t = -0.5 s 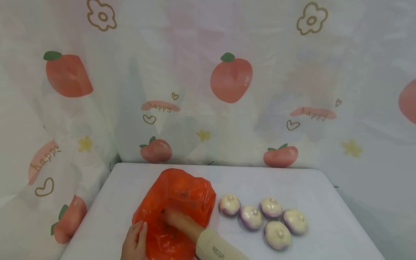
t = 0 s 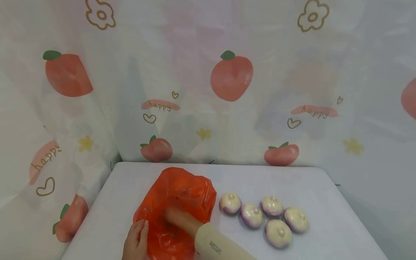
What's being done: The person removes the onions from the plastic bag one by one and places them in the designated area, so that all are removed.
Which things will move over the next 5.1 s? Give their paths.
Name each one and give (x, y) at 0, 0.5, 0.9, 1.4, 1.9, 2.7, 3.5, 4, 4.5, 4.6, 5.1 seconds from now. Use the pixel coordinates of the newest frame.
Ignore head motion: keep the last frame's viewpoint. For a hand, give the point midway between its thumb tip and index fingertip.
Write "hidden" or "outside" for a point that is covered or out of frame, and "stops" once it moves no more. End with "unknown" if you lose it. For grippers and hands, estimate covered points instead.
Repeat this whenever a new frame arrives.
white and purple onion: hidden hidden hidden (166, 216) (173, 216) (189, 217) (199, 222) (211, 222) (232, 222) (238, 221) (264, 216)

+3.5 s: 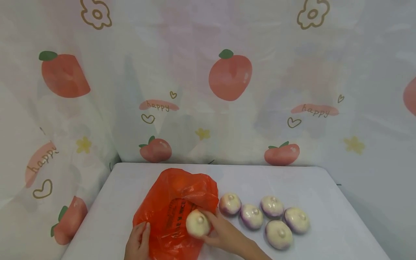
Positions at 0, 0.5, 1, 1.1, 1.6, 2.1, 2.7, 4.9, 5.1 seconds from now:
white and purple onion: (198, 224) (210, 223) (231, 224) (237, 223) (264, 218) (283, 218) (305, 228) (307, 245) (307, 245)
right hand: (207, 222) (219, 223) (240, 224) (247, 223) (274, 218) (293, 217) (316, 229) (322, 234) (321, 229)

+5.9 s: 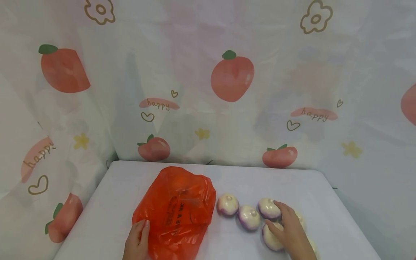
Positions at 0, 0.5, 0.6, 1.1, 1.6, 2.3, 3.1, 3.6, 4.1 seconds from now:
right hand: (276, 210) (250, 209) (247, 208) (218, 219) (213, 217) (193, 230) (182, 219) (181, 217) (178, 217)

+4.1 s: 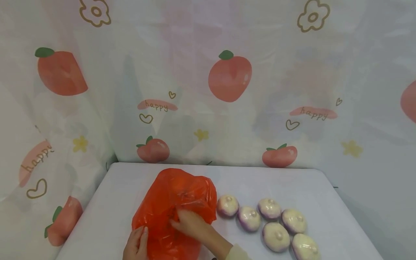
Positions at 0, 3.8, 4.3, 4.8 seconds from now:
right hand: (178, 219) (191, 201) unknown

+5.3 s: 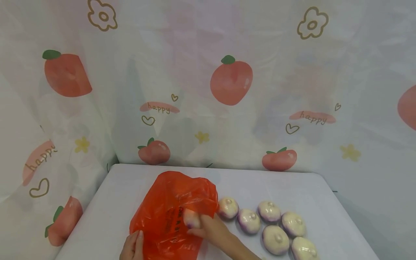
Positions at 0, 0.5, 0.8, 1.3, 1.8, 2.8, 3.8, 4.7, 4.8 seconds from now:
white and purple onion: (192, 217) (199, 220) (205, 222) (220, 218) (231, 213) (246, 192) (247, 199) stops
right hand: (198, 227) (206, 217) (210, 218) (223, 217) (236, 212) (251, 191) (252, 198) (251, 191) (249, 191)

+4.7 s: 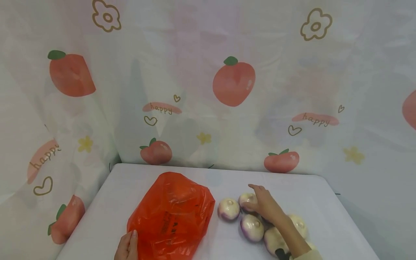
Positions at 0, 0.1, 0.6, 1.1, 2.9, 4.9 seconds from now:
right hand: (253, 192) (251, 192) (233, 195) (214, 203) (176, 230) unknown

